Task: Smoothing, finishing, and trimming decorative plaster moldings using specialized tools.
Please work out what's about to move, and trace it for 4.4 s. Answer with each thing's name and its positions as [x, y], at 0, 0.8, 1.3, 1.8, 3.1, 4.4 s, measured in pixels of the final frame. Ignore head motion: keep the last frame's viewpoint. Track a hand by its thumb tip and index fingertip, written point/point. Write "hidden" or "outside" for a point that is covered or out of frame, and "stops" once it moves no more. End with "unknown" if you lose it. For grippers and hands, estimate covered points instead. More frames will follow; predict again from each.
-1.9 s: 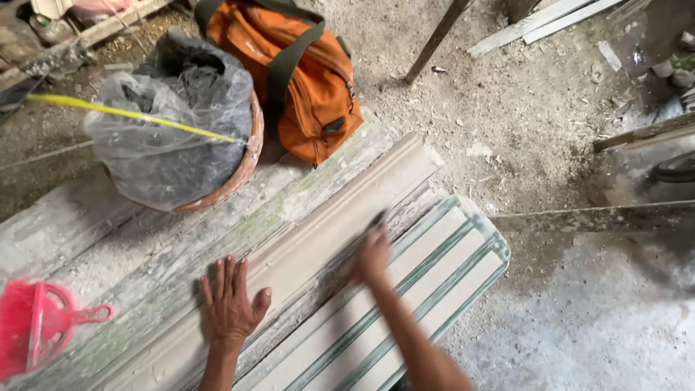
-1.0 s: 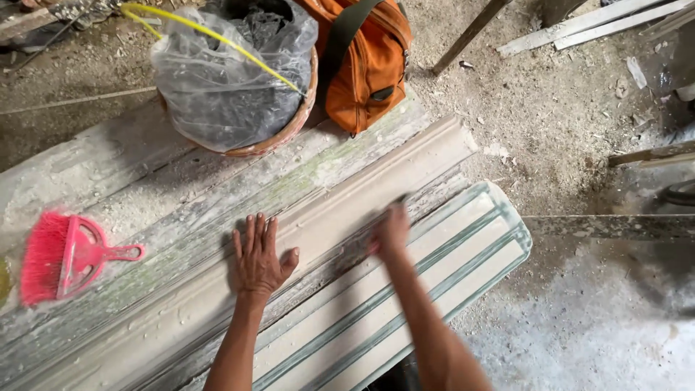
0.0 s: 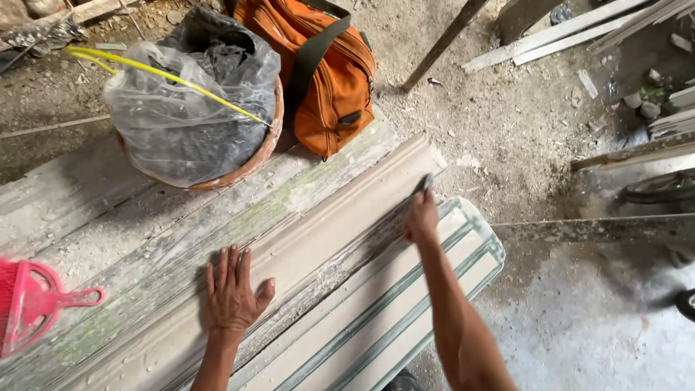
metal scraper with red handle: [421, 193] [434, 185] [441, 175] [439, 181] [469, 181] [460, 167]
left hand: [270, 277]/[246, 247] [272, 275]/[249, 245] [271, 276]/[248, 247] [270, 273]/[245, 243] [440, 147]/[425, 127] [435, 147]/[422, 129]
right hand: [423, 191]/[426, 186] [436, 183]/[440, 176] [436, 182]/[434, 179] [444, 177]/[439, 182] [478, 180]/[462, 181] [468, 166]/[452, 171]

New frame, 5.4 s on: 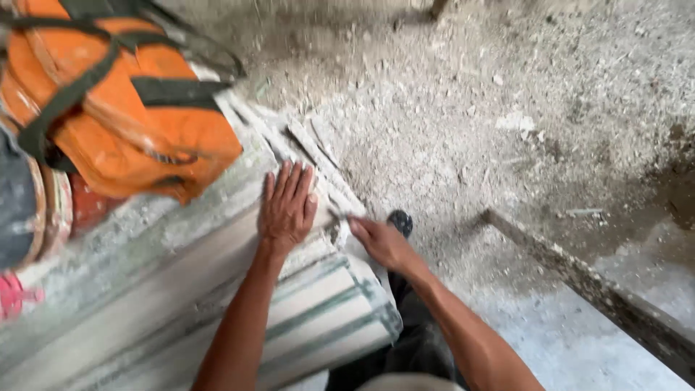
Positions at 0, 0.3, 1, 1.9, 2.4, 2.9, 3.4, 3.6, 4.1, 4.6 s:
metal scraper with red handle: [350, 220] [344, 220] [331, 199] [321, 180] [320, 161] [272, 191] [358, 162] [290, 186] stops
left hand: [313, 196]/[307, 166] [310, 196]/[306, 166] [311, 198]/[308, 168] [312, 202]/[294, 168] [298, 197]/[269, 164] [204, 247]/[174, 246] [201, 248]/[174, 250] [201, 252]/[181, 268] [211, 251]/[193, 279] [218, 251]/[193, 279]
right hand: [350, 219]/[347, 211] [346, 220]/[343, 213] [334, 201]/[335, 198] [321, 182]/[325, 185] [314, 164]/[316, 160] [284, 200]/[278, 182] [343, 167]/[338, 154] [306, 175]/[301, 179] [291, 180]/[288, 176] [291, 186]/[290, 178]

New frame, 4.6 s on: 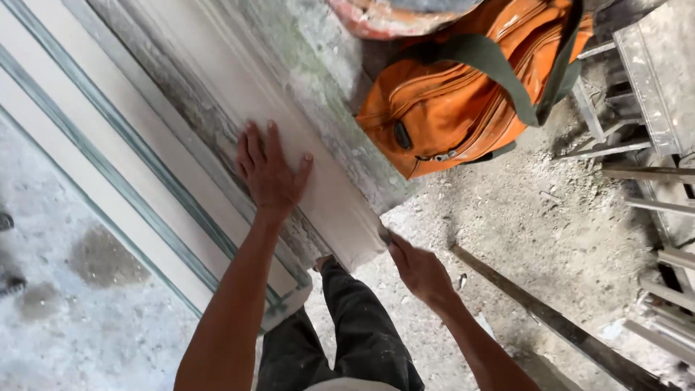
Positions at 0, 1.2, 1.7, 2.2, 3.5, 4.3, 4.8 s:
metal scraper with red handle: [392, 242] [366, 209] [398, 229] [420, 212] [412, 226] [433, 236] [429, 222]
right hand: [392, 246]/[390, 231] [364, 208]/[362, 195] [398, 239]/[392, 219] [416, 215]/[414, 212] [413, 225]/[406, 228] [425, 248]/[428, 226] [432, 239]/[431, 230]

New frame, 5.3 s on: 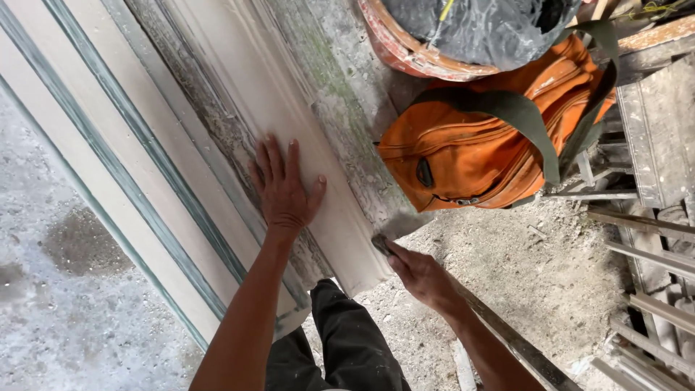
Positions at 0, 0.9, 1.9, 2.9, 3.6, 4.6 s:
metal scraper with red handle: [388, 250] [367, 218] [338, 161] [402, 276] [399, 284] [407, 288]
right hand: [387, 253]/[383, 236] [362, 215]/[358, 195] [335, 159]/[335, 149] [405, 285]/[403, 276] [404, 294]/[402, 281] [408, 296]/[406, 287]

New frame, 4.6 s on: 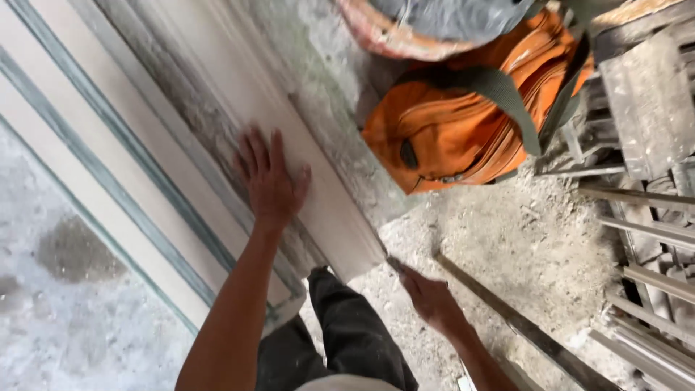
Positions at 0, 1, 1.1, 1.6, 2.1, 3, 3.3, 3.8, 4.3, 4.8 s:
metal scraper with red handle: [401, 269] [355, 171] [357, 166] [414, 221] [381, 238] [358, 202] [301, 111] [314, 94] [299, 87] [239, 0]
left hand: [305, 165]/[273, 131] [304, 167]/[273, 131] [305, 166]/[274, 132] [304, 163]/[272, 129] [304, 164]/[271, 129] [305, 164]/[273, 131] [305, 166]/[273, 132] [296, 180]/[268, 139] [103, 82]/[121, 70] outside
right hand: [402, 277]/[400, 269] [359, 183]/[357, 170] [361, 177]/[359, 165] [427, 225]/[414, 236] [383, 251]/[383, 233] [360, 211]/[360, 197] [307, 118]/[309, 118] [314, 104]/[328, 104] [305, 100]/[306, 102] [235, 14]/[241, 15]

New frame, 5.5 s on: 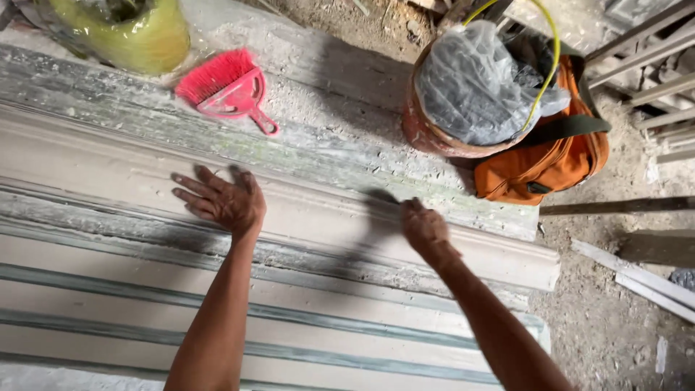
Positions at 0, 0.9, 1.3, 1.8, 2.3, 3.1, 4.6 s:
metal scraper with red handle: [400, 204] [348, 178] [436, 198] [263, 147] [277, 161] [128, 125] outside
left hand: [242, 172]/[193, 168] [176, 161]/[119, 172] [179, 160]/[124, 169] [181, 163]/[127, 170] [173, 167]/[119, 170] outside outside
right hand: [413, 214]/[418, 221] [345, 190]/[330, 178] [426, 204]/[406, 195] [267, 163]/[259, 155] [285, 166]/[269, 154] [117, 124]/[101, 115] outside

